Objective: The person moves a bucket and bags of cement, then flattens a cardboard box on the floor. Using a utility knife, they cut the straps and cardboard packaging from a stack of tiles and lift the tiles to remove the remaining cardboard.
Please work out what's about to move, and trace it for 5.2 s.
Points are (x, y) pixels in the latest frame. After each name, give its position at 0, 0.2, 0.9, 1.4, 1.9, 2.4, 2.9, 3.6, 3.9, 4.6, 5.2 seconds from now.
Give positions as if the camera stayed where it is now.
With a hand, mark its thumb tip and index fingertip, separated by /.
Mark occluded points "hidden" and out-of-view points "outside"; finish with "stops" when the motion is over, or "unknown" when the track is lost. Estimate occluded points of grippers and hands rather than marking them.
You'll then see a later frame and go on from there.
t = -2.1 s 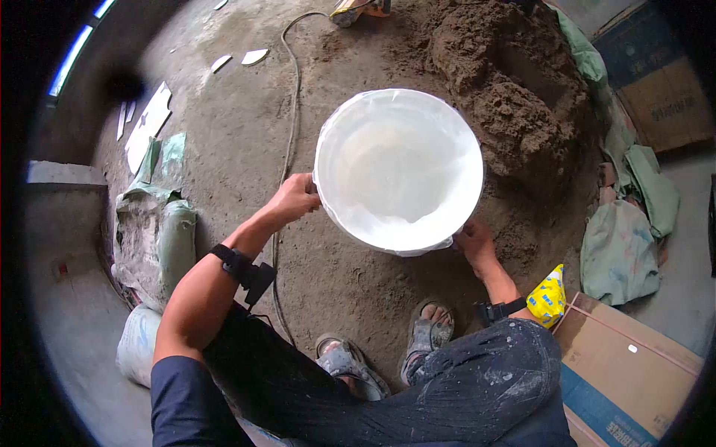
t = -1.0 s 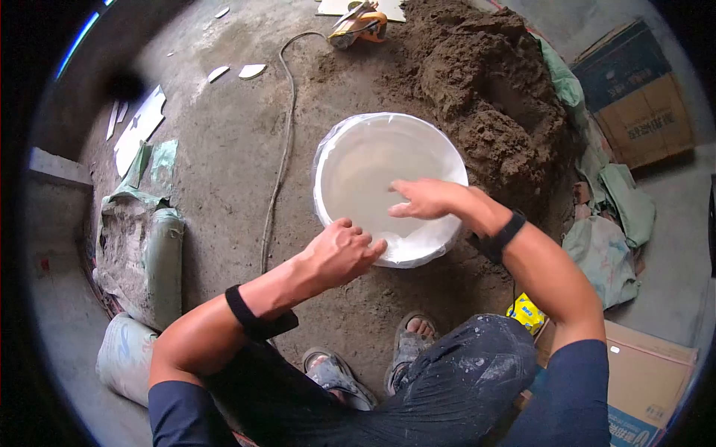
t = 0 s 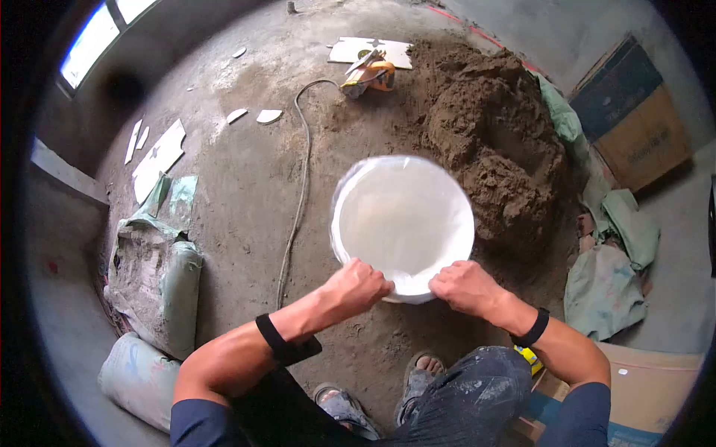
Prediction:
white plastic bucket: (403, 228) (397, 199) (388, 197) stops
grey power socket box: hidden hidden hidden (302, 440) (302, 440) (302, 440) (302, 440) (296, 438) (312, 429) outside hidden
tile cutter's power cord with plug: (303, 199) (303, 199) (303, 199) (303, 199) (303, 199) (303, 199) (303, 199) (286, 334) (298, 327) (234, 244) (267, 237)
left hand: (375, 291)/(380, 289) (369, 261)/(369, 262) (272, 273)/(270, 223) outside/(157, 437) outside outside outside outside outside outside unknown
right hand: (442, 288)/(446, 290) (440, 259)/(442, 260) (550, 353)/(545, 318) unknown

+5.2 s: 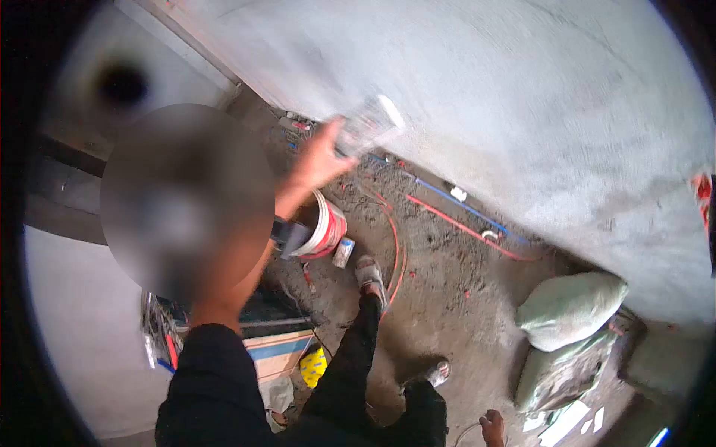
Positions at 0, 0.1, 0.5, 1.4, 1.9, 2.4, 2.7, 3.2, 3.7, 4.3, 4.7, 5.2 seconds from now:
grey power socket box: (369, 125) (288, 73) (198, 83) (301, 148) (312, 144) (312, 144) (312, 144) (312, 144) (312, 144) (312, 144) (312, 144) hidden
left hand: (350, 159)/(338, 119) (271, 101)/(251, 71) (188, 100)/(175, 84) (289, 147)/(282, 144) (284, 143)/(277, 139) (273, 271)/(274, 278) (291, 256)/(292, 263) (323, 256)/(317, 253) (345, 243)/(336, 229) (361, 255)/(356, 258) (412, 257)/(402, 256) (541, 336)/(537, 330)
right hand: (480, 419)/(488, 411) (481, 411)/(490, 404) (412, 297)/(420, 291) (378, 163)/(388, 169) (373, 157)/(379, 159) (437, 221)/(445, 225) (456, 324)/(465, 324) (434, 344)/(438, 345) (418, 415)/(416, 420) (386, 410)/(383, 412) outside outside

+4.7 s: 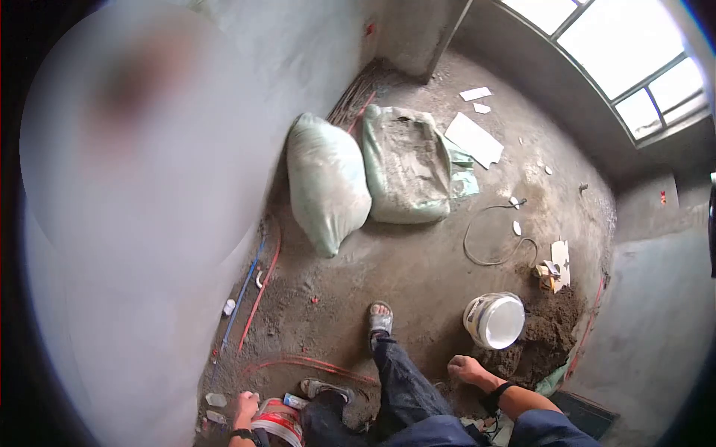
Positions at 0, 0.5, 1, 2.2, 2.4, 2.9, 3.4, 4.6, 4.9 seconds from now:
left hand: (257, 392)/(257, 398) (296, 295)/(290, 301) (403, 115)/(398, 120) (490, 263)/(487, 265) (492, 234)/(492, 236) (561, 234)/(559, 234) (550, 192)/(548, 195) (547, 202)/(545, 206) (512, 174)/(511, 180)
right hand: (451, 369)/(451, 368) (535, 322)/(533, 325) (563, 242)/(559, 250) (585, 117)/(584, 120) (578, 105)/(578, 107) (528, 71)/(527, 71) (555, 63)/(557, 64) (544, 62)/(539, 62) (501, 71)/(500, 71)

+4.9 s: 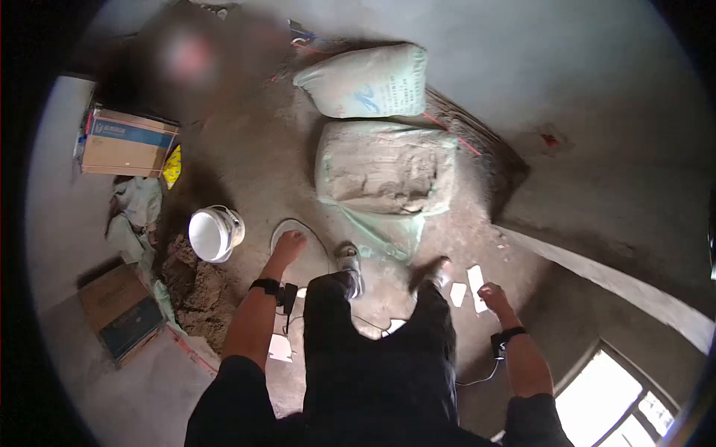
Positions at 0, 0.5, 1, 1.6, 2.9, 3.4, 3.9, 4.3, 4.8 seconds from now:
open green cement bag: (386, 170) (386, 170) (392, 172) (394, 186) (432, 257) (428, 252) stops
left hand: (305, 240)/(302, 240) (356, 216)/(345, 218) (357, 219)/(348, 222) (352, 233)/(346, 230) (411, 297)/(407, 299) (364, 236)/(357, 239) (259, 150)/(253, 149) (292, 87)/(288, 81) (303, 75)/(303, 63)
right hand: (477, 293)/(479, 294) (441, 210)/(441, 217) (442, 204)/(441, 212) (440, 236)/(438, 244) (467, 305)/(463, 306) (395, 381)/(395, 383) (436, 221)/(439, 216) (439, 120)/(446, 122) (421, 55)/(436, 62)

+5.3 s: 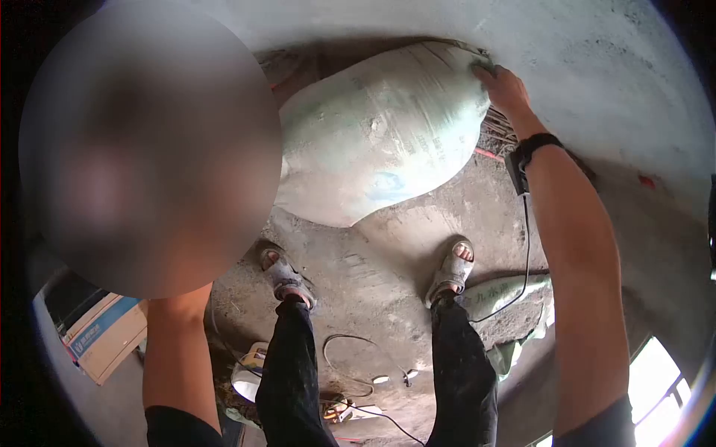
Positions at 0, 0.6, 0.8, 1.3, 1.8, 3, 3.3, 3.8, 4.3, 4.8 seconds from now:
tile cutter's power cord with plug: (329, 340) (329, 340) (329, 340) (329, 340) (329, 340) (329, 340) (329, 340) (329, 340) (320, 343) (305, 415)
full sealed green cement bag: (378, 132) (386, 150) (394, 174) (400, 200) (397, 199) (377, 279) (385, 269) stops
left hand: (255, 188)/(246, 180) (265, 230)/(263, 230) (293, 269)/(292, 269) (316, 290)/(315, 284) (343, 127)/(331, 117) (393, 214)/(379, 194) (414, 298)/(414, 267) (398, 318)/(401, 288) (411, 330)/(412, 307) (447, 376)/(445, 358)
right hand: (472, 66)/(488, 76) (493, 139)/(505, 143) (507, 202)/(515, 209) (496, 275)/(494, 280) (521, 214)/(530, 216) (406, 367)/(416, 368) (412, 365)/(423, 366) (360, 401)/(361, 396) (386, 355)/(388, 354) (314, 441)/(316, 441)

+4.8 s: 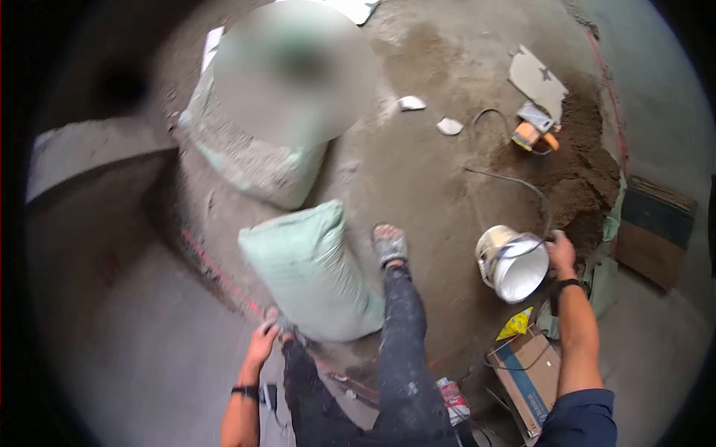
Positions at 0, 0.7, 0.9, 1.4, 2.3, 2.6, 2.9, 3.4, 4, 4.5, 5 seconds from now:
tile cutter's power cord with plug: (545, 207) (482, 223) stops
full sealed green cement bag: (313, 274) (313, 274) (314, 274) (321, 277) (362, 315) (383, 342) (413, 330) (484, 226) hidden hidden (356, 404)
left hand: (277, 327)/(277, 321) (278, 300)/(288, 300) (282, 299)/(293, 300) (283, 303)/(295, 300) (313, 325)/(326, 316) (332, 330)/(333, 324) (367, 287)/(354, 284) (314, 183)/(335, 190) (210, 375)/(214, 375) (264, 431)/(270, 429) outside
right hand: (546, 242)/(551, 232) (385, 301)/(392, 302) (381, 300)/(385, 304) (382, 308)/(383, 312) (418, 337)/(421, 338) (434, 372)/(431, 375) (465, 342)/(451, 338) (532, 239)/(513, 231) (481, 409)/(487, 393) (497, 401)/(503, 400) (428, 419)/(442, 411)

